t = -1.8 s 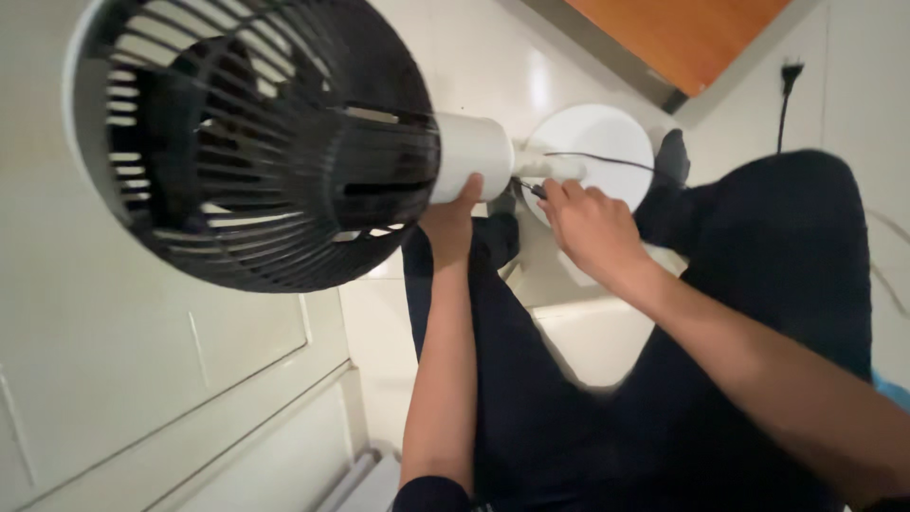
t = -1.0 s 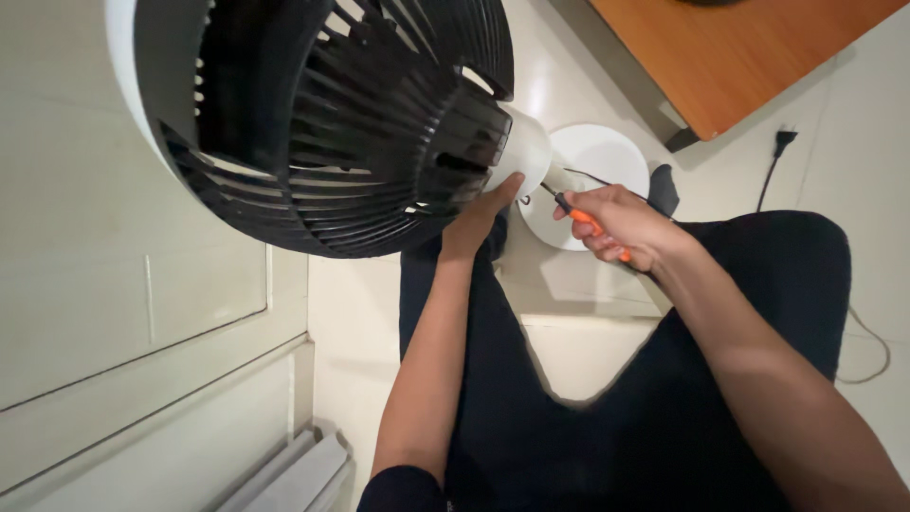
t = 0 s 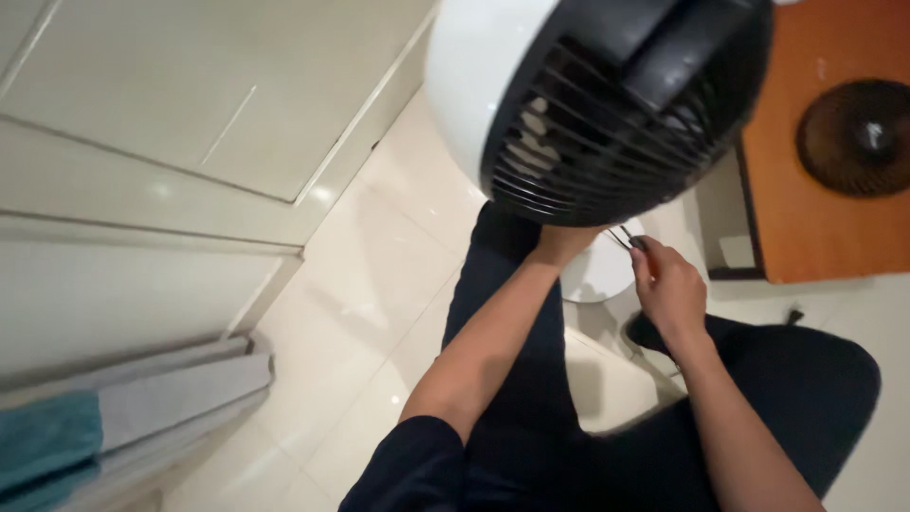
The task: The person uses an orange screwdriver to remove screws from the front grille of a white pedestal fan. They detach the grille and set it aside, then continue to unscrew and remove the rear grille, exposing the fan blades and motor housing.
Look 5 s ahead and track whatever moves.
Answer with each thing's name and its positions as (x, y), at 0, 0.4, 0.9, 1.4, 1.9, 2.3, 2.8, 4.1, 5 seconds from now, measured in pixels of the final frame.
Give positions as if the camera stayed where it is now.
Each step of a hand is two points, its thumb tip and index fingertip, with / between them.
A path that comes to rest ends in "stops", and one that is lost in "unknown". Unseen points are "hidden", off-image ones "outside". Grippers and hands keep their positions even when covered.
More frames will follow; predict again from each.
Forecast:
white and black pedestal fan: (597, 107) (579, 105) (533, 106) (546, 122) (490, 125) (510, 89) (523, 84) (539, 84) (501, 71)
orange and black screwdriver: (638, 246) (634, 245) (614, 248) (614, 255) (642, 260) (658, 282) (652, 247) (650, 266) (664, 252)
left hand: (626, 208)/(618, 185) (609, 203)/(599, 184) (597, 202)/(585, 183) (598, 219)/(585, 189) (594, 223)/(567, 195) (601, 214)/(569, 179) (611, 204)/(569, 165) (616, 211)/(595, 184) (593, 214)/(565, 170)
right hand: (634, 251)/(643, 237) (625, 252)/(638, 239) (612, 258)/(622, 247) (615, 261)/(613, 269) (638, 268)/(644, 268) (657, 263)/(651, 274) (649, 259)/(656, 267) (651, 247)/(634, 265) (664, 274)/(676, 252)

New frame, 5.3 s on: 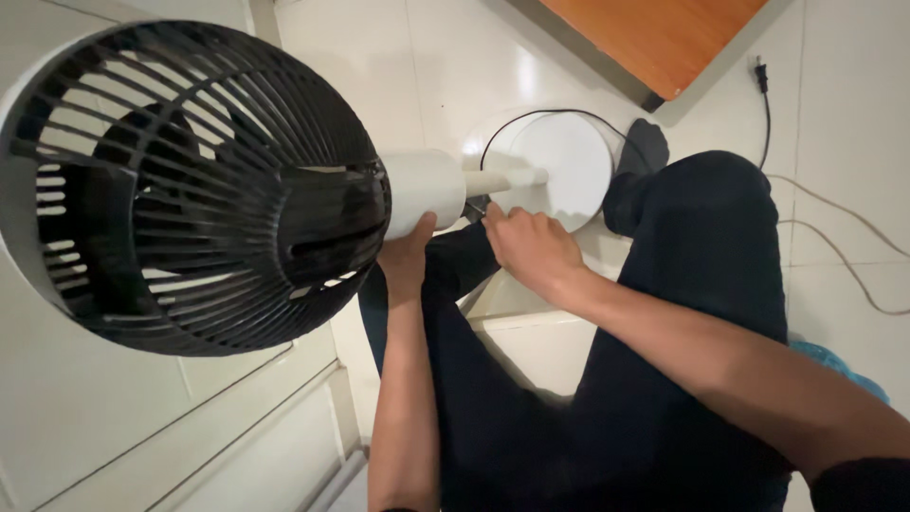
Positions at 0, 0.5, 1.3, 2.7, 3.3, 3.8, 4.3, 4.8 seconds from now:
white and black pedestal fan: (242, 192) (236, 188) (230, 202) (322, 137) (400, 98) (267, 172) (234, 181) (264, 191)
orange and black screwdriver: (486, 215) (504, 226) (485, 219) (561, 179) (498, 287) (417, 277) (401, 312) (375, 305)
left hand: (432, 218)/(395, 198) (425, 215)/(379, 193) (420, 220)/(375, 196) (470, 181)/(455, 166) (363, 219)/(357, 201) (287, 284)/(281, 268) (333, 286)/(319, 270) (390, 304)/(366, 278)
right hand: (495, 229)/(502, 222) (486, 213)/(489, 230) (492, 231)/(504, 241) (534, 185)/(550, 186) (448, 266)/(465, 230) (376, 272)/(390, 188) (356, 303)/(373, 237) (339, 300)/(348, 228)

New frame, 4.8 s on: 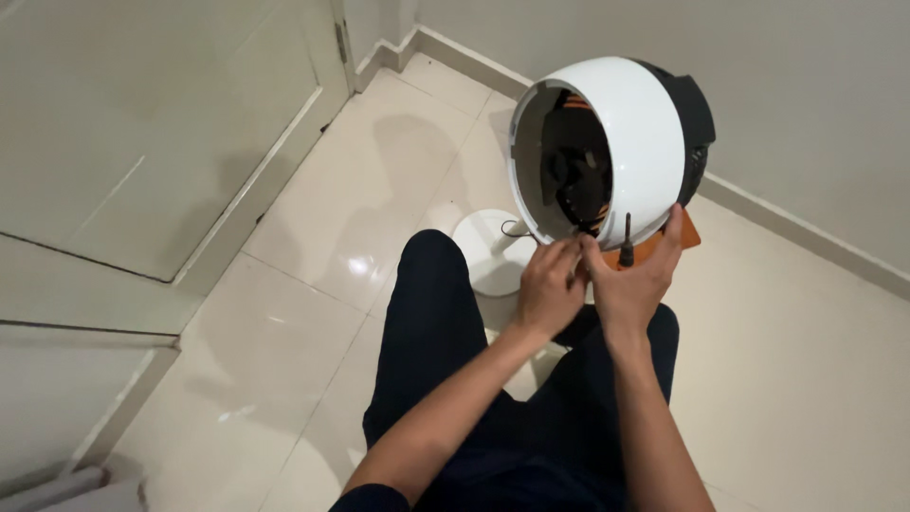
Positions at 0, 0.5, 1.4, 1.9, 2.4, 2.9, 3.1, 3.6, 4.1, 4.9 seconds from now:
white and black pedestal fan: (609, 156) (615, 167) (663, 155) (670, 149) (672, 155) (655, 159) (637, 157) (625, 156) (621, 160) (649, 158)
orange and black screwdriver: (626, 253) (660, 252) (744, 224) (643, 248) (659, 267) (673, 302) (648, 270) (654, 264) (655, 261) (672, 267)
left hand: (581, 266)/(582, 241) (515, 170)/(497, 140) (603, 173)/(567, 125) (591, 169)/(571, 126) (587, 173)/(572, 129) (564, 164)/(552, 129) (557, 159)/(552, 148) (554, 163)/(550, 155) (553, 170)/(544, 182) (563, 170)/(546, 190)
right hand: (584, 239)/(678, 206) (618, 248)/(705, 194) (708, 238)/(771, 161) (628, 255)/(651, 230) (647, 260)/(682, 229) (663, 274)/(679, 266) (630, 248)/(680, 244) (632, 238)/(661, 234) (626, 235)/(651, 236) (648, 240)/(661, 236)

